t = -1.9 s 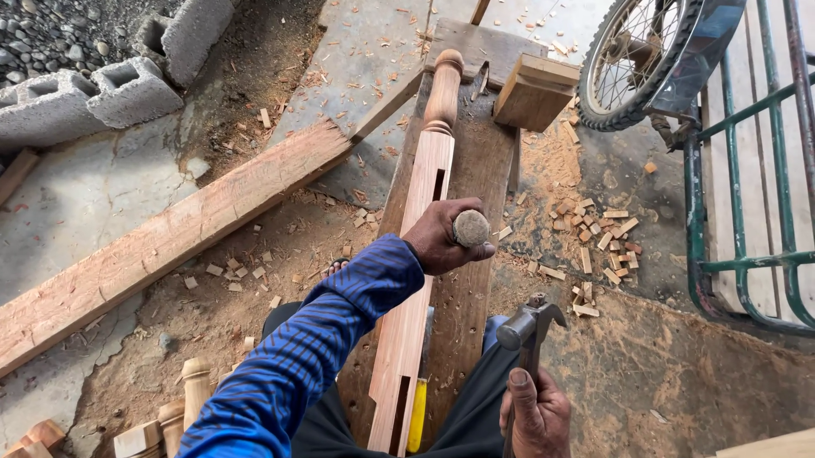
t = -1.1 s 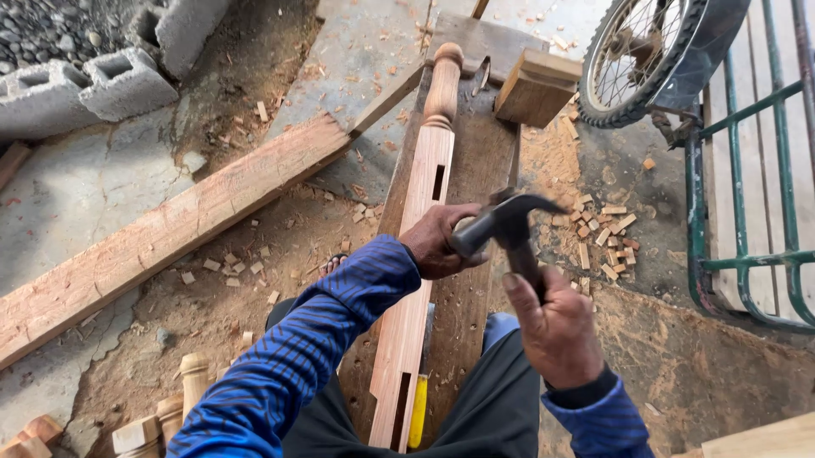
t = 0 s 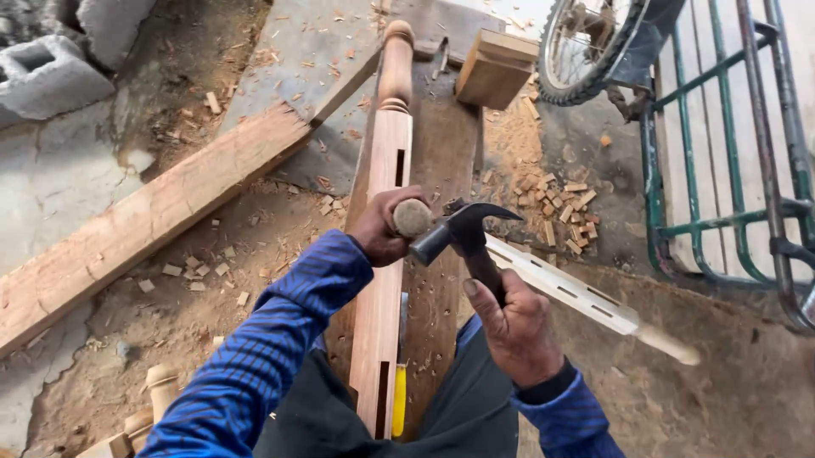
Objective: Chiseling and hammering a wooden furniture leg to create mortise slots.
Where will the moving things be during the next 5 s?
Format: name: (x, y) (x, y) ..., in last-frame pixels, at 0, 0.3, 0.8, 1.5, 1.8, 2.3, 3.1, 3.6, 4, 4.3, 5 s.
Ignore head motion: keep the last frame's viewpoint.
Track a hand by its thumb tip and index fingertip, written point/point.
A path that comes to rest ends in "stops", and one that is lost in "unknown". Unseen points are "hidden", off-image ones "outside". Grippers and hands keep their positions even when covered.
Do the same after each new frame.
claw hammer: (474, 252) (519, 237) (431, 235) (448, 256) (509, 346) (510, 380) (508, 349) (500, 318) (514, 263) (517, 218) (471, 191)
wide chisel with wooden handle: (410, 221) (407, 223) (402, 226) (397, 229) (398, 265) (387, 191) (429, 199) (427, 207) (430, 210) (430, 209) (403, 194)
left hand: (427, 235)/(422, 219) (435, 243)/(422, 222) (429, 244)/(427, 217) (427, 244)/(420, 218) (431, 279)/(416, 260) (426, 210)/(408, 201) (462, 218)/(442, 204) (462, 224)/(440, 209) (460, 228)/(443, 210) (455, 229)/(444, 207) (430, 224)/(425, 201)
right hand: (470, 286)/(483, 289) (503, 275)/(509, 282) (436, 271)/(468, 267) (445, 286)/(455, 299) (502, 378)/(494, 388) (503, 405)/(496, 420) (499, 378)/(493, 389) (495, 344)/(485, 346) (508, 299)/(501, 302) (510, 255)/(509, 266) (459, 225)/(476, 232)

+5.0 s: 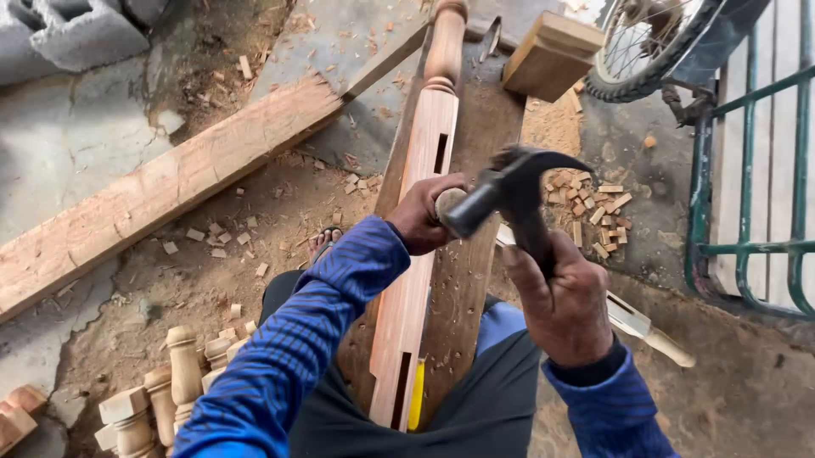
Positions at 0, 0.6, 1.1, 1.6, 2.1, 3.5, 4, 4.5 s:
claw hammer: (525, 214) (522, 374) (525, 380) (487, 373) (499, 383) hidden hidden (544, 394)
wide chisel with wooden handle: (448, 207) (455, 342) (493, 431) (466, 443) outside (513, 354) stops
left hand: (469, 239)/(467, 214) (483, 375)/(484, 360) outside outside outside (411, 350)/(393, 288) (402, 351)/(387, 287) (423, 370)/(430, 338)
right hand: (510, 250)/(524, 256) (512, 401)/(504, 416) (514, 402)/(504, 415) (460, 410)/(444, 399) (481, 418)/(471, 417) unknown

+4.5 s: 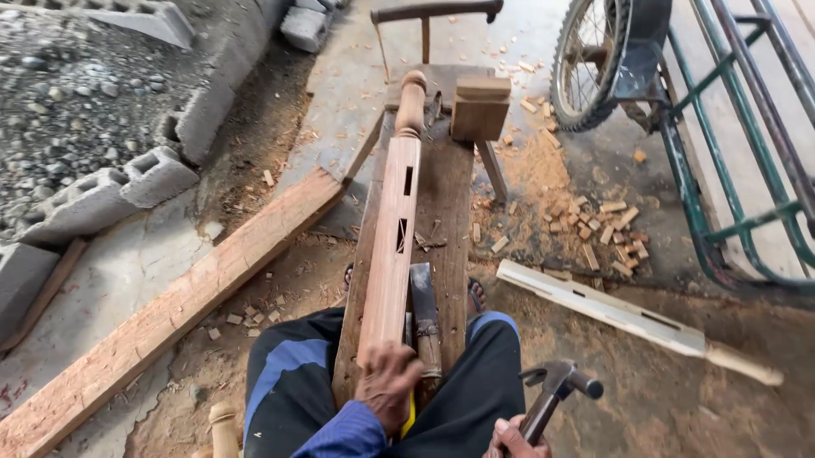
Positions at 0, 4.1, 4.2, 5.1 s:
claw hammer: (545, 403) hidden (546, 375) (472, 185)
yellow-handled chisel: (409, 405) (395, 158) (394, 158) (393, 181)
left hand: (407, 384)/(408, 350) (458, 192)/(446, 197) (458, 194)/(447, 198) (452, 215)/(438, 212)

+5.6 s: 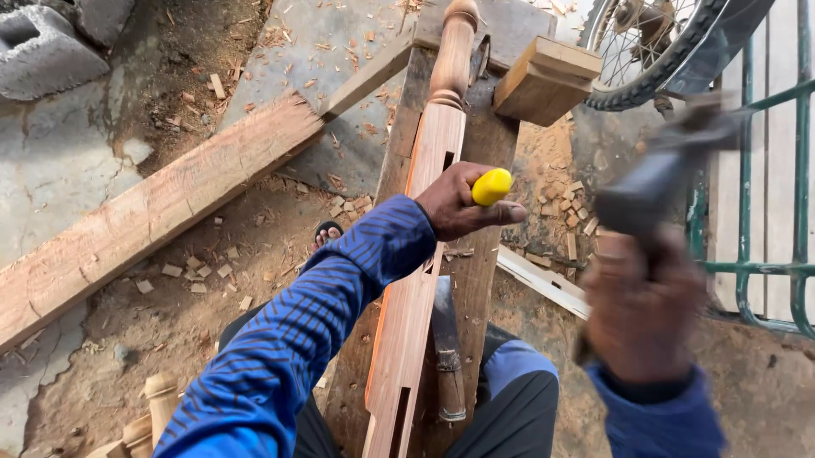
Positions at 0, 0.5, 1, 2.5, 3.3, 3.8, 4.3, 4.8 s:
claw hammer: (656, 197) (683, 268) (602, 371) (537, 216) (495, 249) (553, 411) (554, 402) (544, 389)
yellow-handled chisel: (484, 192) (452, 280) (479, 210) (480, 210) (439, 277) (453, 176) (451, 151) (490, 174)
left hand: (521, 217)/(493, 211) (478, 311)/(447, 283) (515, 237)/(481, 228) (514, 241)/(506, 230) (463, 296)/(446, 281) (496, 173)/(470, 185) (485, 124)/(462, 141) (522, 191)/(507, 175)
right hand: (618, 234)/(608, 247) (651, 307)/(630, 304) (563, 383)/(556, 379) (539, 258)/(525, 265) (497, 280)/(513, 299) (561, 416)/(534, 434) (565, 400)/(534, 414) (558, 380)/(529, 396)

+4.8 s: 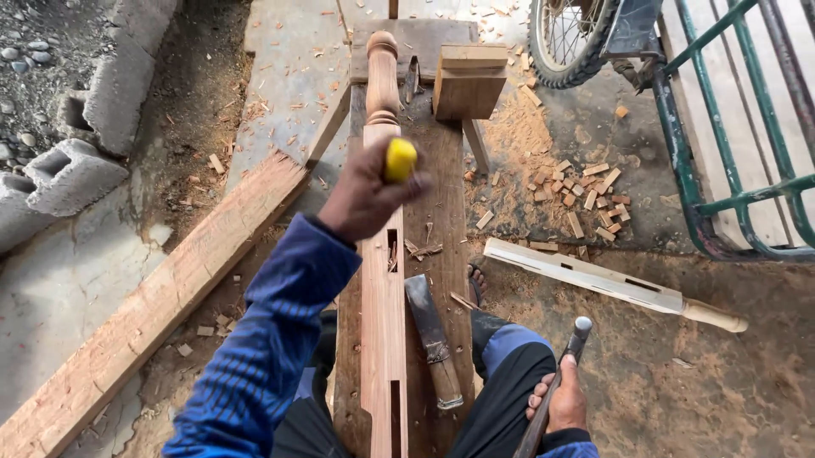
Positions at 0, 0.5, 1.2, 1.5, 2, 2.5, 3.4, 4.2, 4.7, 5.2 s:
claw hammer: (563, 369) (564, 367) (566, 364) (566, 362) (565, 362) (566, 363) (561, 294) (442, 285) (556, 360) (559, 368)
yellow-handled chisel: (399, 172) (391, 217) (411, 205) (416, 208) (421, 212) (441, 222) (430, 236) (403, 226) (387, 220) (405, 204)
left hand: (427, 179)/(418, 169) (399, 230)/(379, 216) (448, 213)/(429, 216) (455, 221)/(431, 223) (460, 228)/(433, 231) (478, 243)/(456, 242) (464, 260)/(443, 254) (435, 292)/(433, 277) (428, 225)/(400, 218) (446, 218)/(417, 216)
right hand: (574, 357)/(551, 379) (573, 356)/(551, 379) (574, 354)/(551, 379) (575, 353)/(551, 378) (574, 352)/(549, 377) (574, 353)/(550, 378) (560, 313)/(546, 306) (447, 316)/(477, 317) (548, 386)/(533, 386) (551, 392)/(533, 397)

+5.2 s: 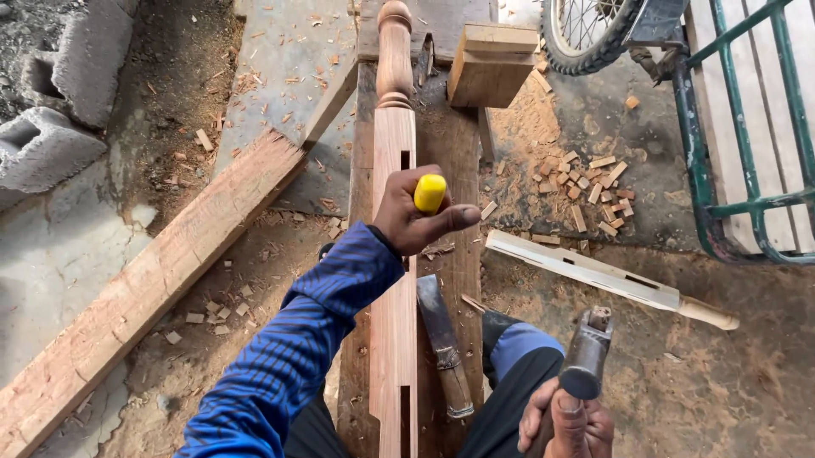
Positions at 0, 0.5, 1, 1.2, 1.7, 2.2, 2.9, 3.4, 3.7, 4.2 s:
claw hammer: (577, 371) (550, 311) (443, 263) (458, 275) (516, 313) (551, 262) (504, 295) (513, 278) (452, 243) (514, 246)
yellow-handled chisel: (428, 197) (425, 236) (399, 199) (390, 186) (414, 201) (418, 220) (393, 181) (422, 226) (406, 191) (412, 204)
left hand: (473, 215)/(438, 210) (465, 247)/(423, 241) (434, 264)/(439, 246) (428, 191)/(417, 205) (456, 207)/(429, 214) (458, 228)/(422, 230) (421, 155)/(408, 174) (458, 228)/(422, 229) (431, 206)/(422, 205) (447, 211)/(420, 216)
right hand: (569, 397)/(546, 399) (546, 339)/(524, 315) (435, 297)/(463, 305) (452, 308)/(467, 321) (508, 341)/(493, 334) (525, 296)/(510, 277) (493, 326)/(486, 320) (500, 309)/(493, 306) (446, 278)/(456, 290) (497, 277)/(491, 276)

